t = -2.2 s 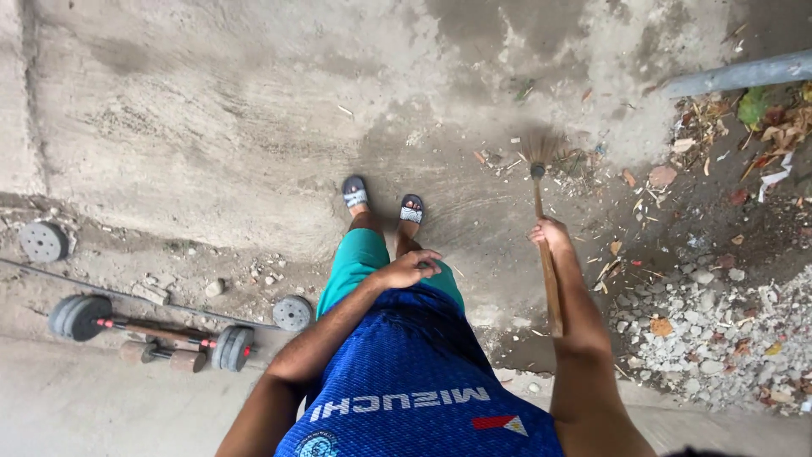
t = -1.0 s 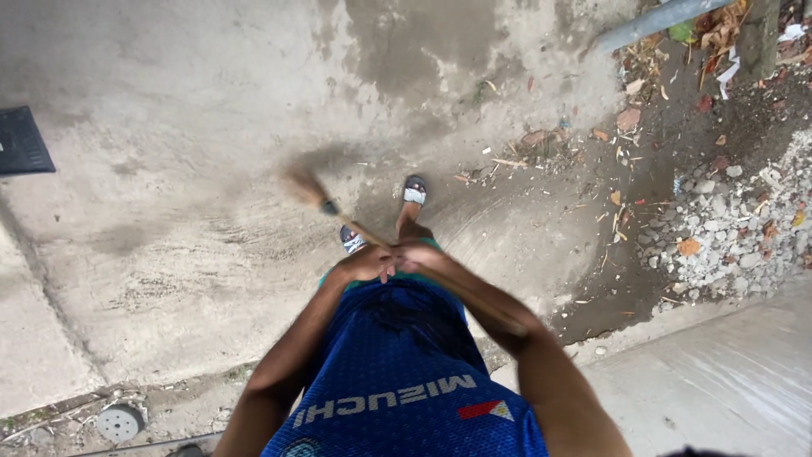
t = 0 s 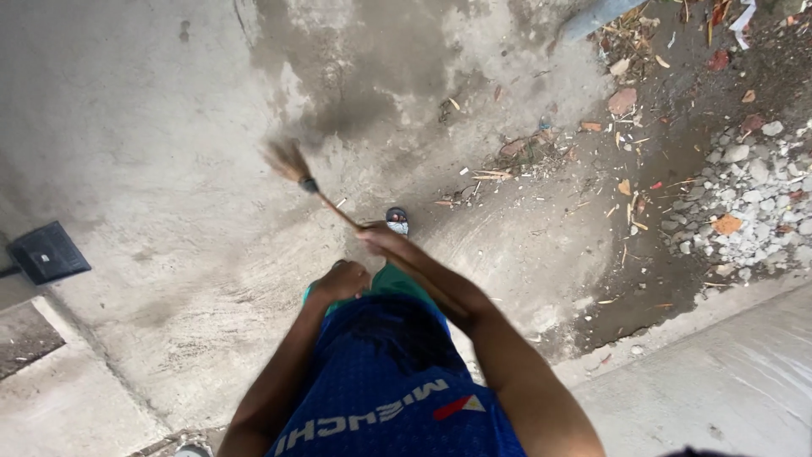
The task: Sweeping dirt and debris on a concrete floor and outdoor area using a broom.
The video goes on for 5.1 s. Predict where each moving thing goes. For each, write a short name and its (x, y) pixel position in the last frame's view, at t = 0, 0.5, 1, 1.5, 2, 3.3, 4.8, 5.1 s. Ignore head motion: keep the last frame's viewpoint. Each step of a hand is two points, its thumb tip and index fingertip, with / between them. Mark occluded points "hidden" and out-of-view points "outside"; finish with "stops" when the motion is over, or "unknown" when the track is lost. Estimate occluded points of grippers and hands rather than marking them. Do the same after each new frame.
stick broom with wooden handle: (345, 217) (511, 185) (324, 267) (371, 291) (457, 269) (434, 166) (347, 248) (450, 122)
left hand: (367, 276)/(359, 289) (348, 286)/(345, 298) (304, 300)/(301, 310) (261, 338)/(263, 347) (231, 320)/(237, 326) (238, 186)/(240, 200) (349, 71)/(333, 74) (402, 70)/(387, 70)
right hand: (355, 235)/(353, 236) (503, 183)/(499, 185) (340, 283)/(340, 283) (372, 303)/(375, 295) (444, 272)/(442, 273) (431, 160)/(426, 164) (354, 243)/(354, 235) (443, 110)/(444, 116)

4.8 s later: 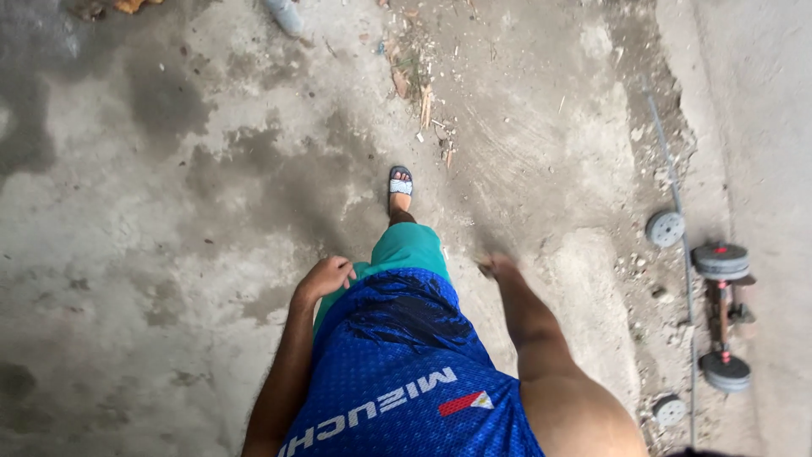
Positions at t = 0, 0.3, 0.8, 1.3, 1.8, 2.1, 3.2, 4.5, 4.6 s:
stick broom with wooden handle: (490, 263) (381, 155) (451, 120) (434, 137) (386, 39) (485, 116) (611, 126) outside outside
left hand: (350, 266)/(351, 278) (350, 222)/(349, 235) (371, 149)/(362, 160) (300, 72)/(292, 84) (319, 43)/(310, 54) (335, 49)/(326, 58) (452, 9)/(441, 17) outside outside
right hand: (486, 256)/(478, 254) (370, 161)/(375, 161) (451, 155)/(453, 155) (412, 126)/(413, 132) (384, 66)/(393, 78) (473, 121)/(474, 125) (593, 135)/(586, 138) outside outside

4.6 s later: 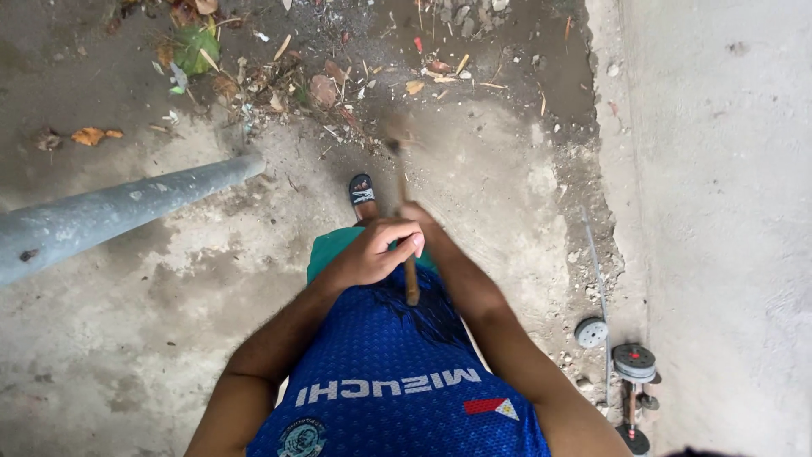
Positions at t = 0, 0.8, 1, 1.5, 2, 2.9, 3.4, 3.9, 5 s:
stick broom with wooden handle: (403, 193) (525, 134) (435, 134) (442, 113) (351, 115) (335, 52) (394, 85) outside (430, 73)
left hand: (422, 241)/(416, 253) (531, 164)/(512, 174) (497, 154)/(482, 163) (503, 197)/(503, 182) (370, 175)/(369, 173) (473, 50)/(463, 57) outside/(482, 0) outside (581, 8)/(579, 8)
right hand: (401, 203)/(401, 209) (508, 153)/(508, 155) (427, 151)/(429, 153) (437, 138)/(443, 140) (354, 144)/(354, 144) (357, 71)/(358, 68) (406, 92)/(410, 87) outside (451, 75)/(449, 81)

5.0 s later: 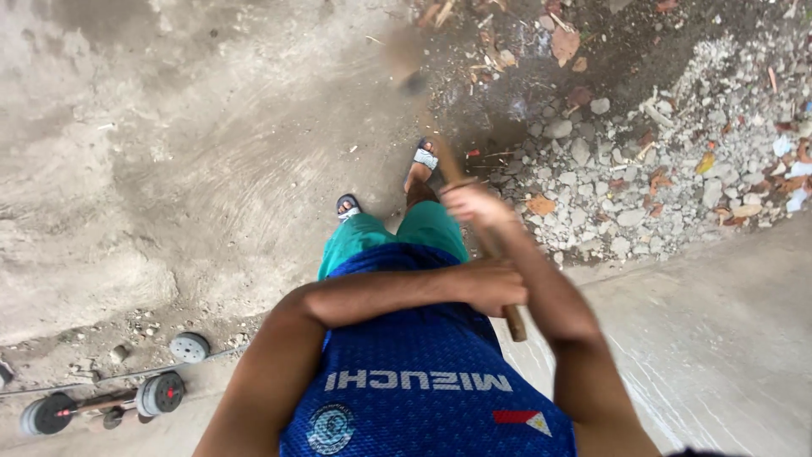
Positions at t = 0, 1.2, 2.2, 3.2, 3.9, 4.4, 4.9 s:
stick broom with wooden handle: (452, 175) (407, 122) (500, 78) (623, 63) (630, 94) (671, 112) (669, 112)
left hand: (499, 304)/(499, 303) (466, 251)/(468, 249) (511, 217)/(508, 213) (573, 222)/(575, 213) (682, 201)/(682, 197) (717, 244)/(723, 244) (709, 216)/(702, 213)
right hand: (449, 195)/(443, 193) (393, 136)/(409, 143) (477, 111)/(482, 115) (582, 102)/(584, 97) (600, 122)/(604, 122) (629, 142)/(632, 143) (625, 133)/(630, 135)

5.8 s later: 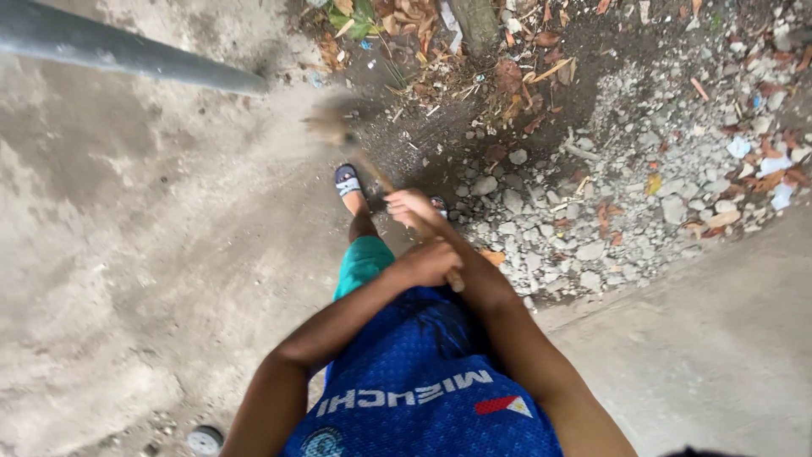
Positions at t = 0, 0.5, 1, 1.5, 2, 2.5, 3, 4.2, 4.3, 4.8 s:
stick broom with wooden handle: (384, 185) (424, 166) (238, 108) (360, 138) (168, 58) (319, 100) (244, 167) (227, 233) (139, 215) (63, 113)
left hand: (446, 278)/(449, 274) (423, 293)/(414, 288) (313, 223)/(315, 221) (353, 264)/(355, 260) (267, 190)/(269, 181) (355, 214)/(363, 201) (250, 276)/(268, 255) (205, 277)/(217, 264) (176, 254)/(187, 243) (65, 253)/(71, 246)
right hand: (390, 197)/(400, 199) (431, 181)/(431, 183) (260, 119)/(260, 128) (375, 155)/(379, 159) (207, 79)/(208, 92) (346, 113)/(344, 124) (230, 179)/(228, 191) (239, 256)/(242, 258) (161, 238)/(167, 243) (72, 122)/(74, 130)

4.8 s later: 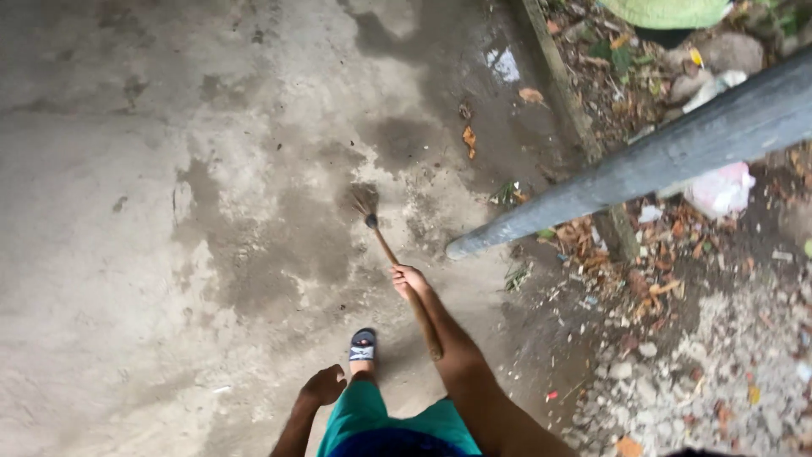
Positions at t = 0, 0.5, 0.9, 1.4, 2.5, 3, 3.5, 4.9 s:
stick broom with wooden handle: (392, 259) (515, 382) (500, 383) (627, 386) (616, 263) (653, 275) (532, 194) (486, 144)
left hand: (350, 379)/(345, 372) (380, 362)/(379, 355) (428, 374)/(427, 365) (502, 370)/(497, 362) (538, 278)/(533, 274) (539, 255)/(532, 255) (557, 239)/(552, 241) (529, 194)/(528, 197)
right hand: (394, 266)/(394, 272) (509, 379)/(504, 385) (505, 401)/(503, 405) (617, 388)/(610, 390) (621, 270)/(609, 270) (654, 276)/(647, 281) (532, 199)/(535, 210) (487, 147)/(485, 152)

